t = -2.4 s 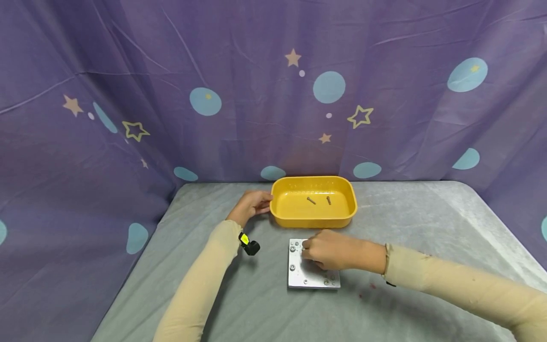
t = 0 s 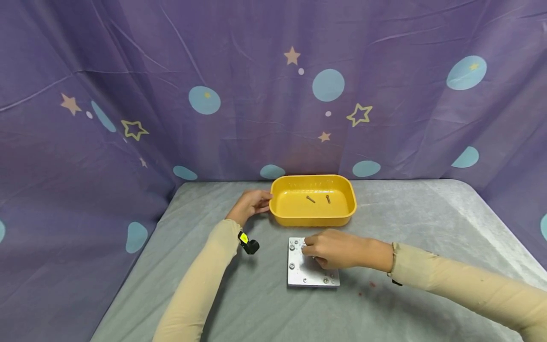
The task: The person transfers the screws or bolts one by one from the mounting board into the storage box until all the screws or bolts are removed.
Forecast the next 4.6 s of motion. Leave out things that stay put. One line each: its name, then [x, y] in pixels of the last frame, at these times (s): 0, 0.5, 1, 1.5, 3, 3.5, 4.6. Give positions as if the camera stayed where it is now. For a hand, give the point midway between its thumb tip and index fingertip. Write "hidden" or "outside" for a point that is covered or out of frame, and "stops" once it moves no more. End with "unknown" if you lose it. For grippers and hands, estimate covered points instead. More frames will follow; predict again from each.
short thick dark bolt: [314, 257] hidden hidden hidden hidden [322, 181] [323, 195]
right hand: [307, 257] [304, 234] [305, 207] [306, 188] [314, 164] [316, 180] [317, 191]

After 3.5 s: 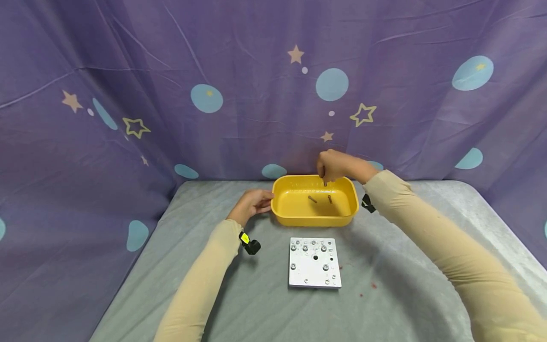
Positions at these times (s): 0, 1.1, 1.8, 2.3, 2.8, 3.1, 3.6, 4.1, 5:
short thick dark bolt: [325, 181] [325, 195] [326, 199] [326, 202] [326, 202] [324, 204] [318, 214] hidden hidden
right hand: [318, 180] [319, 192] [319, 196] [319, 198] [321, 198] [321, 196] [322, 195] [315, 193] [302, 211]

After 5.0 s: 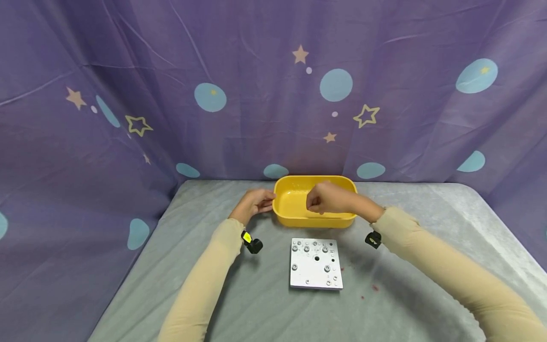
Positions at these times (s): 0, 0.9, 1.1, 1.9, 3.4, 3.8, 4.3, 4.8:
right hand: [304, 212] [309, 237] [311, 241] [310, 246] stops

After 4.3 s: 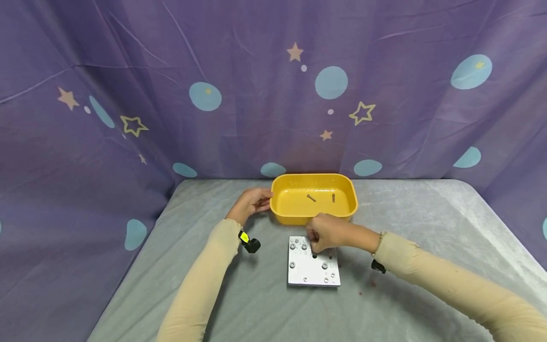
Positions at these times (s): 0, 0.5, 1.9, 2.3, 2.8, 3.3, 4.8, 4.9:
long thin metal screw: [312, 241] [312, 241] [311, 240] [311, 240] [310, 240] [310, 241] [310, 219] [310, 216]
right hand: [308, 245] [310, 245] [304, 244] [304, 243] [304, 243] [304, 241] [300, 215] [301, 212]

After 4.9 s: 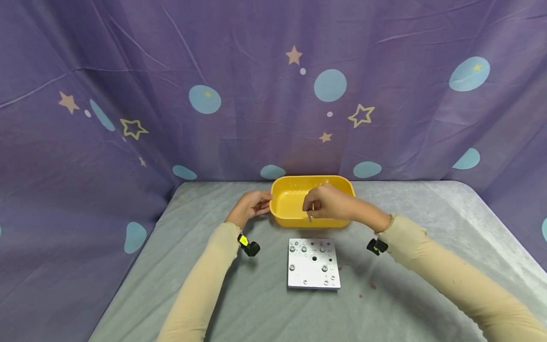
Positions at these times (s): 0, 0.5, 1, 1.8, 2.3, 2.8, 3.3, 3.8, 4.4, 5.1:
long thin metal screw: [309, 218] [311, 205] [312, 194] [313, 181] [317, 183] [318, 185] [319, 188] [321, 190] [323, 196] [324, 201]
right hand: [300, 214] [302, 202] [303, 190] [304, 177] [309, 178] [310, 180] [312, 182] [313, 186] [317, 191] [319, 196]

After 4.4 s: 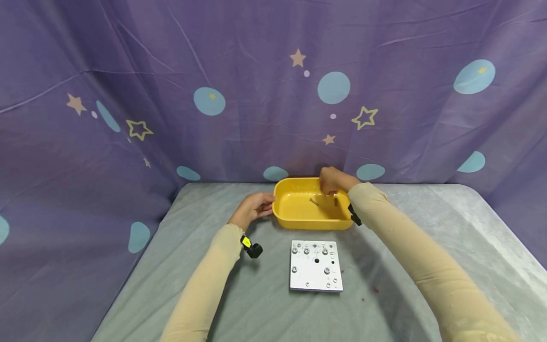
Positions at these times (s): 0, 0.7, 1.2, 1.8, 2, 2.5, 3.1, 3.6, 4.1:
right hand: [319, 193] [322, 198] [321, 197] [321, 198] [322, 197] [314, 191] [299, 206] [291, 227] [292, 247]

